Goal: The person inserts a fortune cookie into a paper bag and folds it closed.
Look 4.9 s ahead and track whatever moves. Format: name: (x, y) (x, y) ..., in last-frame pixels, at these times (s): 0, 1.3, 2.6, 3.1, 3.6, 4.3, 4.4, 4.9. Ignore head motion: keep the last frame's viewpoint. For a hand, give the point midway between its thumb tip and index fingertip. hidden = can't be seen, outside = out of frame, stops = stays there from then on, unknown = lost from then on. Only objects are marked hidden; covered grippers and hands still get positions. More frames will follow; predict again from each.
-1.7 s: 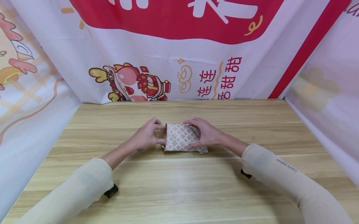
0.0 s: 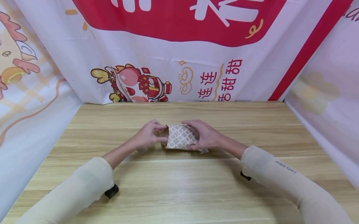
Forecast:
fortune cookie in clear wrapper: (132, 153) (132, 153) (130, 150) (137, 144) stops
left hand: (165, 134) (151, 137) (135, 139) (132, 134) (135, 136) (136, 145) stops

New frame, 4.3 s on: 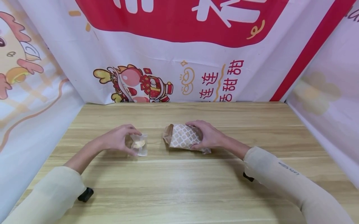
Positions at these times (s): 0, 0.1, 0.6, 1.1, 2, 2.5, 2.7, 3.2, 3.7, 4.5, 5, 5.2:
fortune cookie in clear wrapper: (139, 144) (139, 144) (139, 144) (142, 141) (155, 132) (161, 131) (163, 131) (164, 134) (164, 137) (167, 134) stops
left hand: (138, 145) (137, 145) (137, 145) (140, 141) (151, 132) (156, 130) (158, 131) (160, 134) (161, 138) (164, 134) stops

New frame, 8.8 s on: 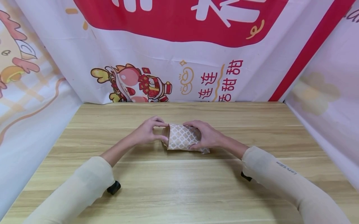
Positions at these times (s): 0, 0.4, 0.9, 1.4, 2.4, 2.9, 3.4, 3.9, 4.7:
patterned paper bag: (185, 138) (185, 138) (185, 137) (186, 136) (187, 125) (182, 124) stops
left hand: (165, 132) (164, 132) (168, 133) (166, 129) (172, 122) (177, 117) (175, 120) (174, 123) (176, 129)
right hand: (184, 137) (184, 137) (184, 137) (185, 135) (185, 122) (183, 123) (187, 122) stops

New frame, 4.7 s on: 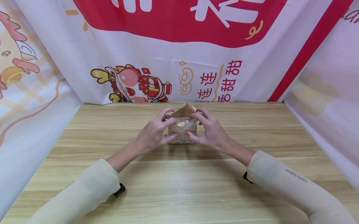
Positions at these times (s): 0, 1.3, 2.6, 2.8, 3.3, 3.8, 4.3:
left hand: (175, 129) (173, 127) (176, 117) (177, 117) (177, 118) (175, 121) (175, 126)
right hand: (186, 124) (186, 127) (185, 114) (184, 114) (184, 115) (187, 124) (185, 124)

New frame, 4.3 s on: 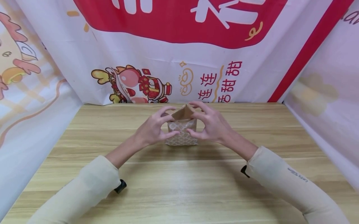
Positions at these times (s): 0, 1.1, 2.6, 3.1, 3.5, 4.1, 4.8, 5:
patterned paper bag: (182, 128) (182, 128) (182, 131) (181, 131) (182, 130) (180, 128) (185, 137) (184, 135)
left hand: (175, 127) (175, 127) (178, 121) (177, 120) (172, 113) (172, 115) (180, 138) (180, 136)
right hand: (186, 125) (186, 127) (185, 117) (184, 118) (188, 117) (184, 128) (188, 135) (187, 134)

